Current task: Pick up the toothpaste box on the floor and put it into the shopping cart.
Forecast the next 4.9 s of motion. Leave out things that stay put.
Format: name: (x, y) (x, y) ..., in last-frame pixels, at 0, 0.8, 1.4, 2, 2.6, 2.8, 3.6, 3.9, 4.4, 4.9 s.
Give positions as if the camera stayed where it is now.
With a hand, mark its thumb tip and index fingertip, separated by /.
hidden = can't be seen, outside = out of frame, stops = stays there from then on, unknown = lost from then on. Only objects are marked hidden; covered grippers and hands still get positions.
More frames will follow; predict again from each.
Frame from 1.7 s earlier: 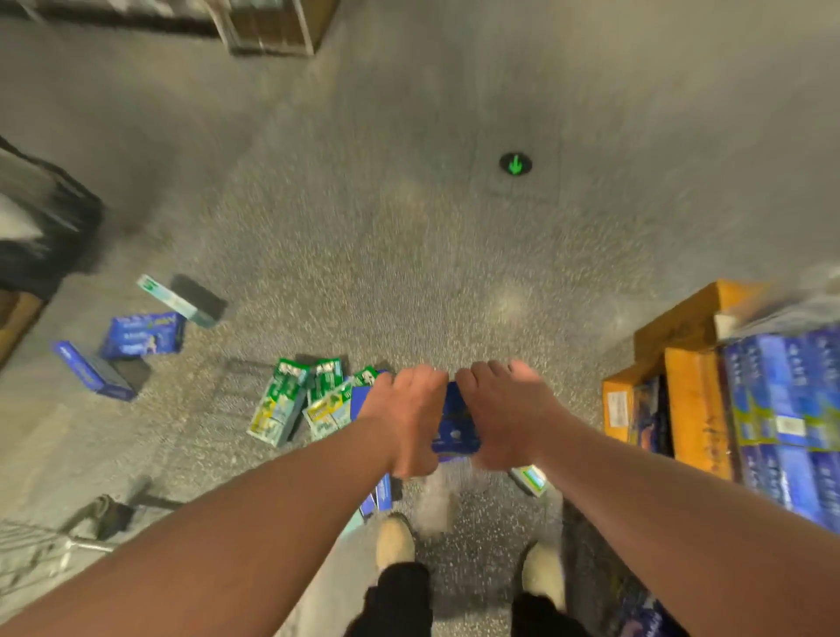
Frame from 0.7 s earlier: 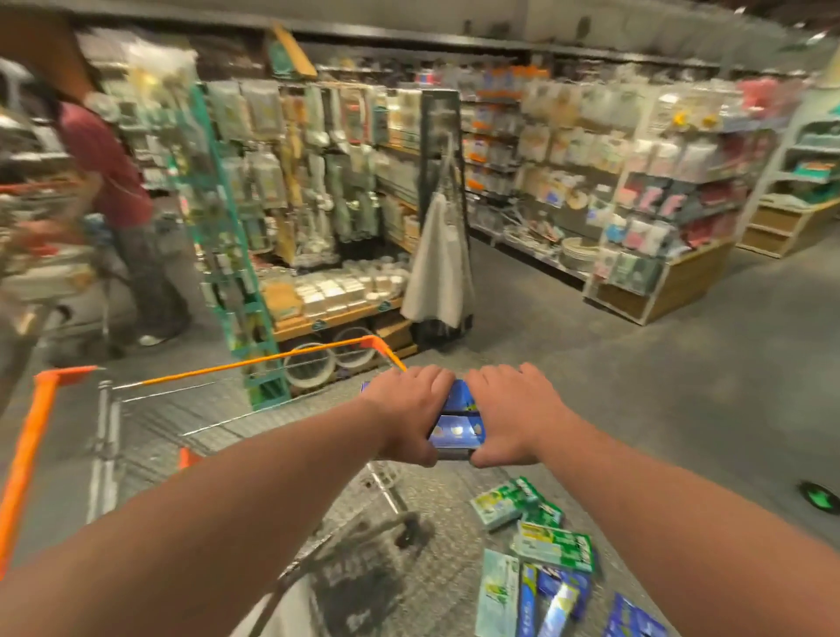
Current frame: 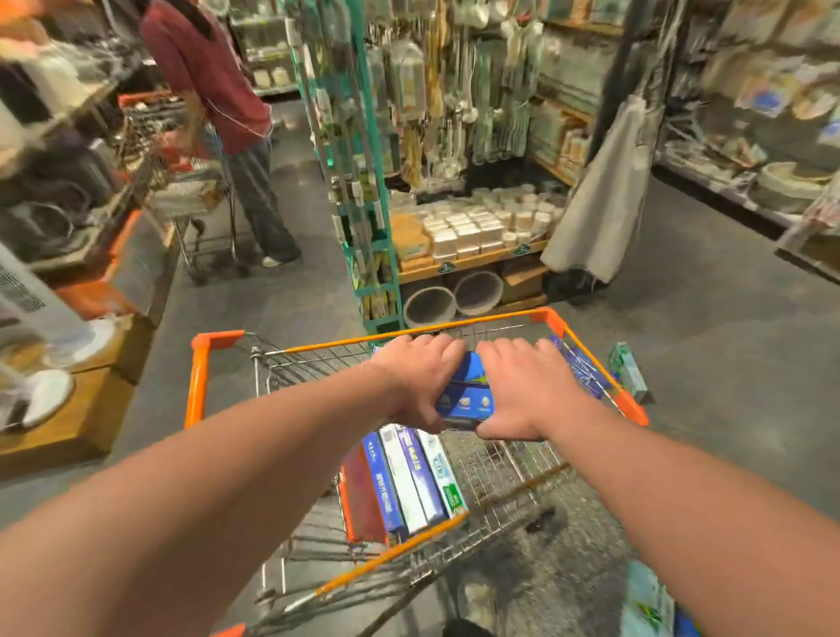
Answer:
pair of blue toothpaste boxes: (466, 390) (473, 427) (467, 466) (464, 466) (468, 457) (468, 457) hidden hidden hidden hidden
left hand: (445, 423)/(458, 350) (458, 424)/(485, 406) (457, 453)/(486, 443) (451, 448)/(482, 436) (475, 403)/(478, 387) (540, 435)/(549, 404) outside outside outside outside
right hand: (474, 427)/(485, 364) (490, 431)/(495, 415) (462, 475)/(488, 460) (483, 459)/(489, 454) (551, 420)/(569, 405) (626, 476)/(647, 442) unknown

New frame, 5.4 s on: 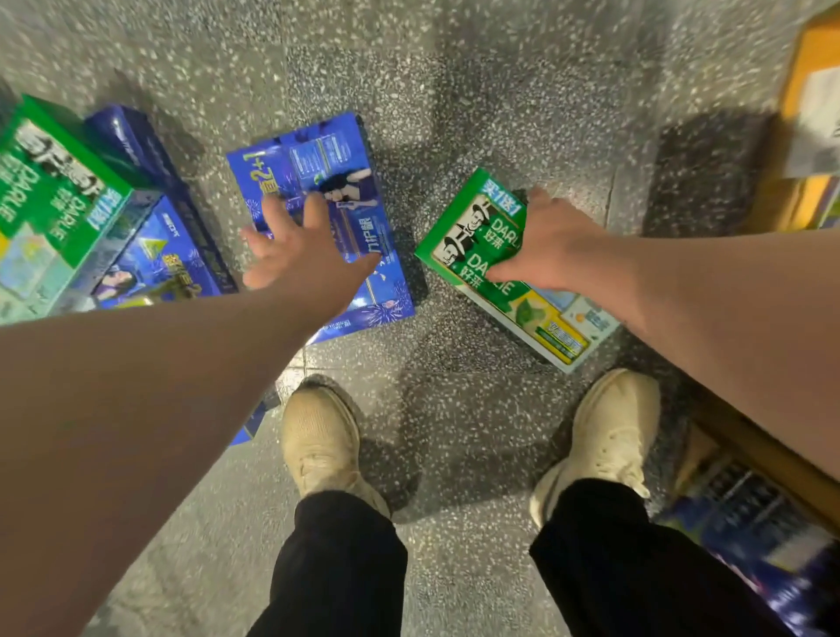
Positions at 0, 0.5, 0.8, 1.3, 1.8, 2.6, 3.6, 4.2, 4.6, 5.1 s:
blue 2+1 toothpaste box: (328, 226) (338, 227) (375, 212) (401, 177) (405, 202) (407, 275) hidden hidden hidden hidden
green Darlie toothpaste box: (517, 273) (514, 275) (484, 237) (453, 220) (435, 235) (438, 325) hidden hidden hidden hidden
left hand: (381, 259)/(311, 206) (381, 250)/(249, 222) (407, 237)/(328, 218) (490, 245)/(387, 182) (460, 260)/(362, 184) (427, 367)/(376, 227) unknown
right hand: (480, 282)/(526, 210) (479, 274)/(531, 205) (450, 209)/(493, 193) (458, 155)/(468, 169) (430, 235)/(367, 112) (465, 325)/(421, 239) unknown

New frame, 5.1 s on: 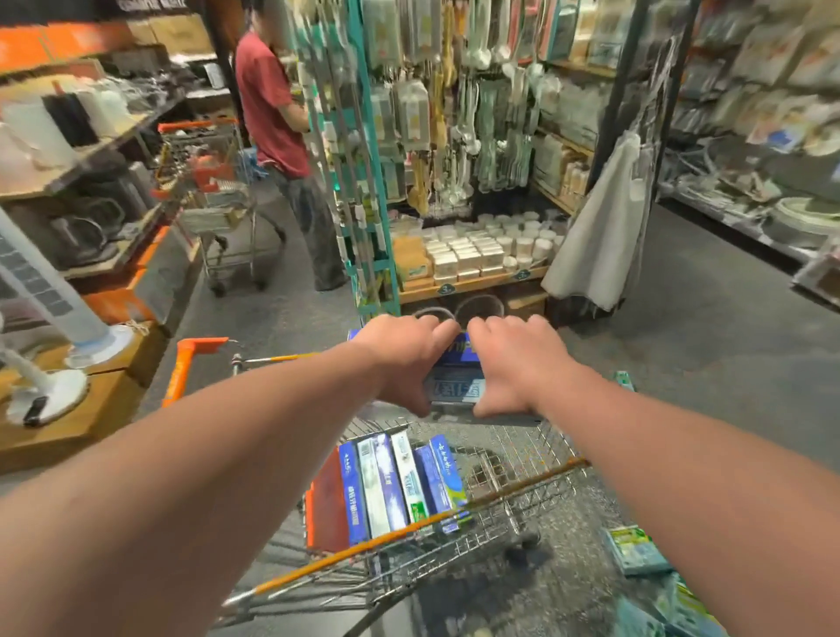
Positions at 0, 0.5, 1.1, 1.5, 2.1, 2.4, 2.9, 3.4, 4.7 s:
blue 2+1 toothpaste box: (458, 349) (488, 400) (480, 450) (477, 456) (476, 452) (476, 452) (476, 452) hidden hidden
green Darlie toothpaste box: (455, 387) (481, 414) (469, 459) (466, 466) (463, 460) (463, 460) (463, 460) hidden hidden
left hand: (429, 408)/(443, 334) (471, 420)/(485, 388) (461, 444)/(485, 436) (454, 458)/(480, 444) (459, 436)/(480, 408) (472, 392)/(484, 365) (542, 433)/(560, 389) (774, 625)/(803, 563) (728, 577)/(714, 554)
right hand: (470, 409)/(479, 343) (482, 424)/(498, 393) (490, 469)/(492, 461) (465, 458)/(488, 458) (473, 439)/(498, 439) (496, 398)/(521, 392) (582, 474)/(618, 456) outside (813, 596)/(824, 598)

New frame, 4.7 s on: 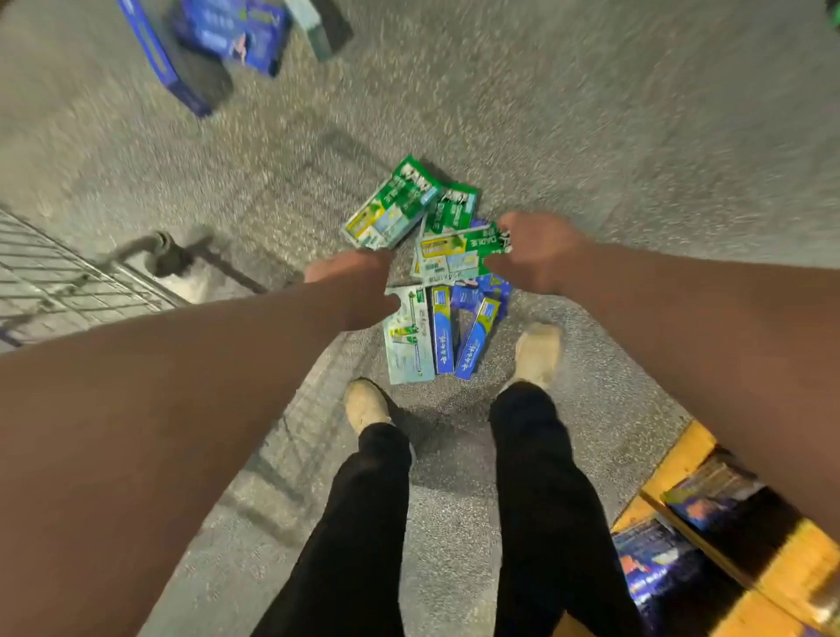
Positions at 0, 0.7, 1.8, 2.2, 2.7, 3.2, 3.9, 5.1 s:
pale green toothpaste box: (408, 334) (408, 334) (414, 324) (411, 327) (386, 305) (381, 308) (379, 309) hidden
green Darlie toothpaste box: (462, 253) (461, 258) (438, 271) (431, 272) (407, 300) (399, 301) (395, 308) hidden
left hand: (399, 294)/(385, 260) (413, 309)/(378, 300) (429, 315)/(383, 326) (424, 314)/(388, 327) (388, 294)/(378, 303) (400, 308)/(365, 302) (402, 317)/(357, 305) unknown
right hand: (490, 256)/(507, 237) (455, 262)/(447, 234) (423, 278)/(427, 251) (412, 268)/(422, 244) (398, 292)/(405, 297) (402, 291)/(404, 291) (404, 299)/(357, 288) unknown

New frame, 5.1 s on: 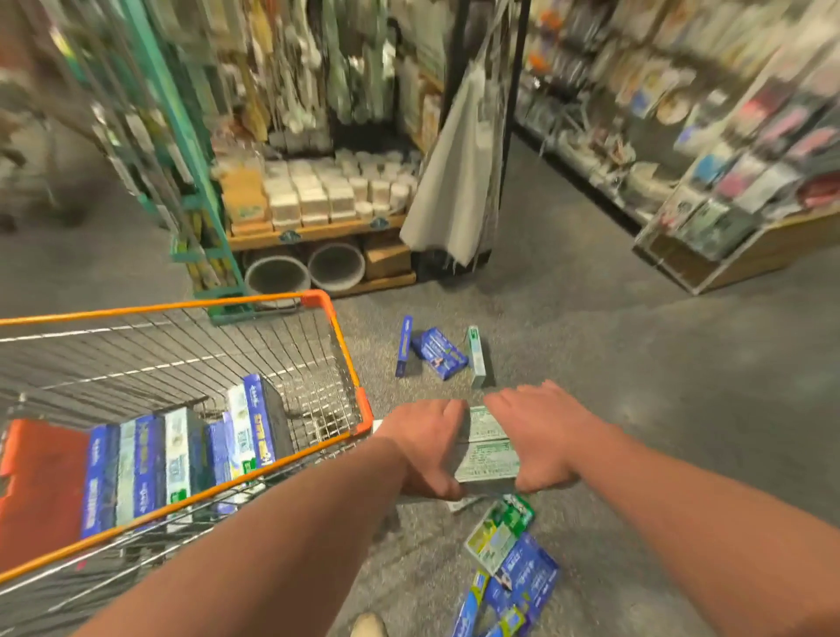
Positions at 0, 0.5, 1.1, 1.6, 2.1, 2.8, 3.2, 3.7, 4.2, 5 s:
pale green toothpaste box: (483, 424) (365, 395) (249, 331) (306, 383) (301, 411) (289, 414) (283, 429) (283, 429) hidden hidden
green Darlie toothpaste box: (483, 461) (361, 450) (233, 355) (289, 397) (288, 423) (277, 431) (269, 436) (269, 436) hidden hidden
left hand: (463, 486)/(458, 414) (337, 486)/(333, 382) (210, 362)/(248, 310) (268, 397)/(311, 365) (272, 417)/(314, 401) (269, 427)/(305, 401) (247, 371)/(273, 349) (278, 448)/(315, 401) outside (617, 489)/(617, 454)
right hand: (512, 480)/(498, 420) (389, 487)/(385, 391) (234, 379)/(270, 330) (311, 397)/(310, 404) (273, 437)/(321, 407) (291, 416)/(311, 409) (274, 395)/(306, 381) (359, 569)/(422, 527) outside (689, 565)/(701, 533)

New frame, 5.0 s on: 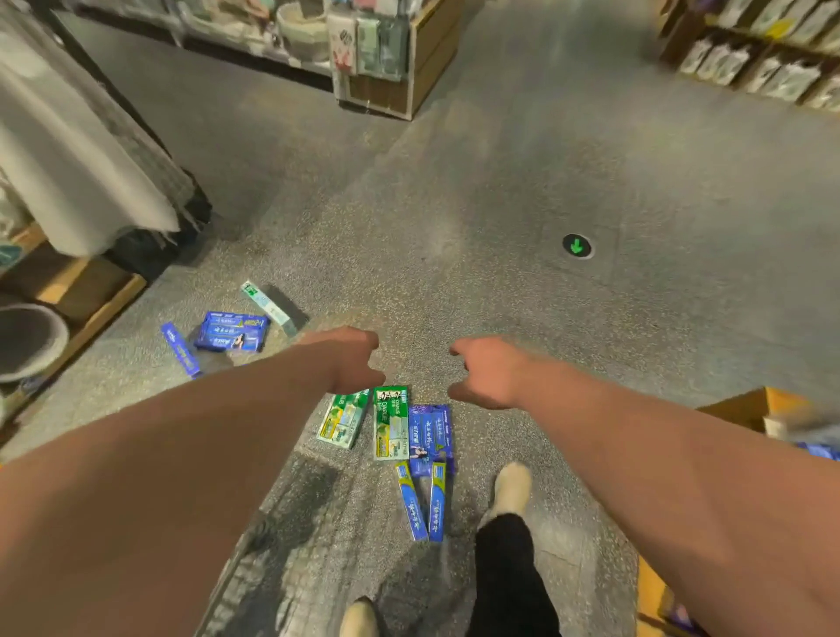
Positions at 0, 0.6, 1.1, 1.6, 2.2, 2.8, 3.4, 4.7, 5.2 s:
green Darlie toothpaste box: (344, 415) (344, 415) (347, 409) (348, 412) (350, 404) (359, 399) (361, 407) (366, 380) (330, 312)
green Darlie toothpaste box: (391, 422) (391, 422) (386, 426) (386, 429) (377, 426) (370, 408) (370, 415) (377, 397) (341, 351)
left hand: (384, 372)/(375, 339) (358, 365)/(345, 357) (346, 408)/(328, 401) (357, 408)/(336, 407) (360, 403)/(339, 395) (382, 420)/(356, 394) (371, 424)/(355, 402) (365, 407)/(348, 376) (315, 386)/(291, 322)
right hand: (454, 387)/(454, 351) (402, 367)/(403, 354) (378, 404)/(381, 392) (376, 407)/(397, 396) (381, 390)/(391, 379) (377, 378)/(385, 376) (381, 404)/(354, 386) (381, 379)/(366, 362) (359, 358)/(324, 300)

